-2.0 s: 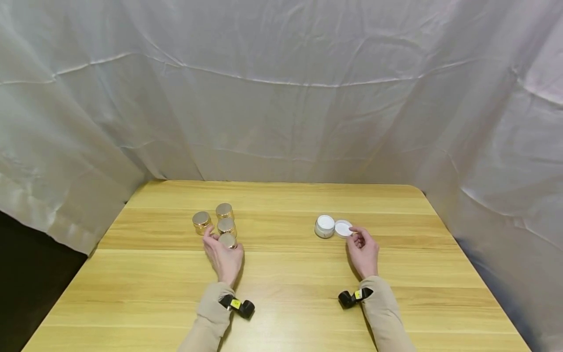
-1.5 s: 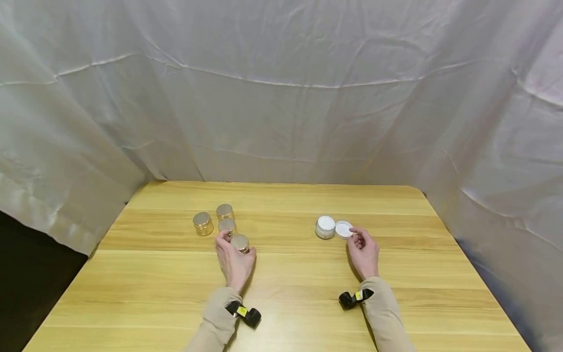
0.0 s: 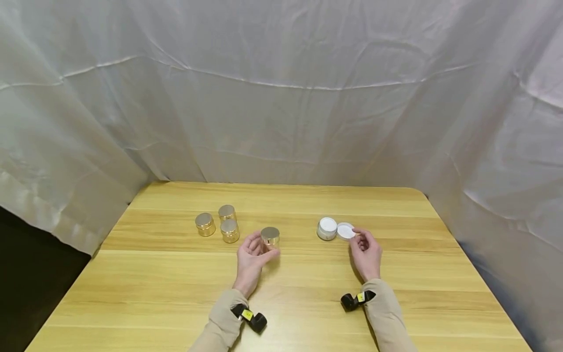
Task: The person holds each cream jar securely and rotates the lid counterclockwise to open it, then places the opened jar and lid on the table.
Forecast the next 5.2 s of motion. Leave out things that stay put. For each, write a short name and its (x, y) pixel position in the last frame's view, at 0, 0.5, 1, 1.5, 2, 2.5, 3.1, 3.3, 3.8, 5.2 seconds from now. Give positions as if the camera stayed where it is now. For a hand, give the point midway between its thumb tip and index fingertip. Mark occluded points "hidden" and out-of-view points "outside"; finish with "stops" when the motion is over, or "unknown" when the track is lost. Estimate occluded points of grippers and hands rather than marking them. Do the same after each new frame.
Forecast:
small gold cream jar: (270, 240) (272, 238) (284, 243) (292, 249) (294, 255) stops
gold lid with white lining: (270, 233) (273, 230) (286, 234) (293, 240) (298, 246) (299, 249) stops
left hand: (272, 242) (274, 238) (282, 240) (289, 243) (294, 246) stops
right hand: (354, 235) (357, 234) (339, 241) (323, 247) (305, 248) (295, 250) (293, 253) (293, 253) (293, 255) (294, 250)

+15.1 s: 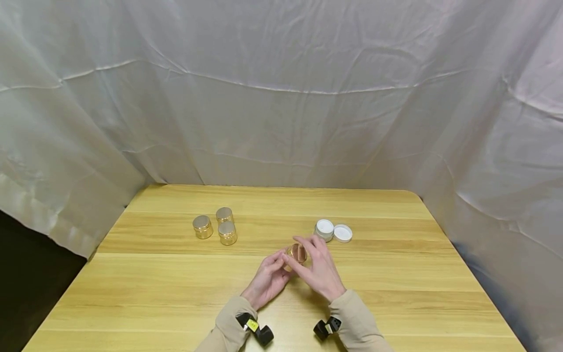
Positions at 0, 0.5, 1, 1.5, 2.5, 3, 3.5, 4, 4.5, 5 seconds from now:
small gold cream jar: (290, 258) (288, 259) (286, 262) (286, 258) (280, 251) stops
gold lid with white lining: (298, 252) (296, 251) (290, 251) (300, 253) (300, 251) (298, 253) (298, 253) (297, 244) (296, 237) (295, 233)
left hand: (293, 252) (291, 250) (287, 252) (285, 248) (277, 243) (283, 244) stops
right hand: (291, 248) (287, 252) (286, 257) (295, 248) (301, 247) (298, 251) (298, 252) (298, 244) (298, 237) (299, 233)

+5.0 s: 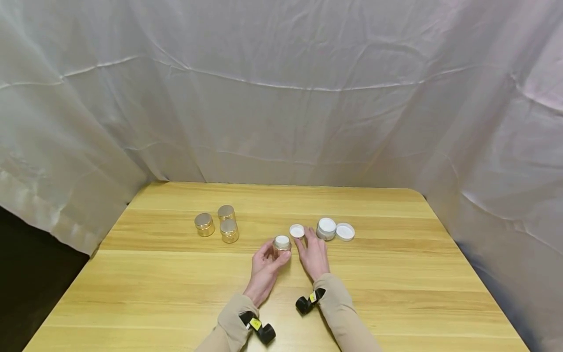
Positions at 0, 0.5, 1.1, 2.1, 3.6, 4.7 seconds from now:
small gold cream jar: (281, 245) (276, 237) (279, 233) (280, 228) stops
left hand: (288, 245) (282, 235) (284, 231) (282, 228) (233, 229) (230, 229)
right hand: (301, 232) (301, 234) (304, 242) stops

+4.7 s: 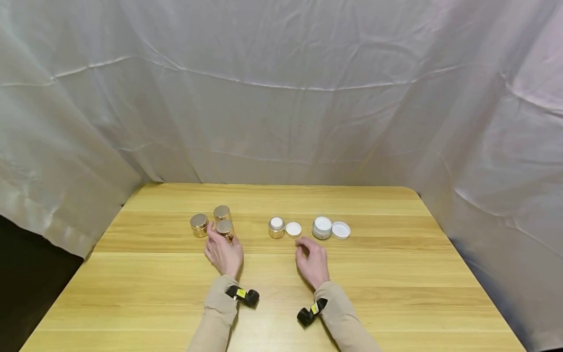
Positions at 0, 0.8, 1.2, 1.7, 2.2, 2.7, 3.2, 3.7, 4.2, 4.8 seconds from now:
gold cream jar with lid: (225, 230) (236, 232) (245, 229) (244, 224) (243, 224) (264, 231) (277, 239) (282, 247) (284, 251) (282, 253)
left hand: (226, 229) (234, 231) (245, 227) (248, 227) (249, 226) (261, 231) (274, 235) (282, 243) stops
right hand: (299, 244) (299, 245) (299, 244) (299, 245) (299, 245) (299, 244) (299, 239) (289, 245) (284, 250) (284, 250)

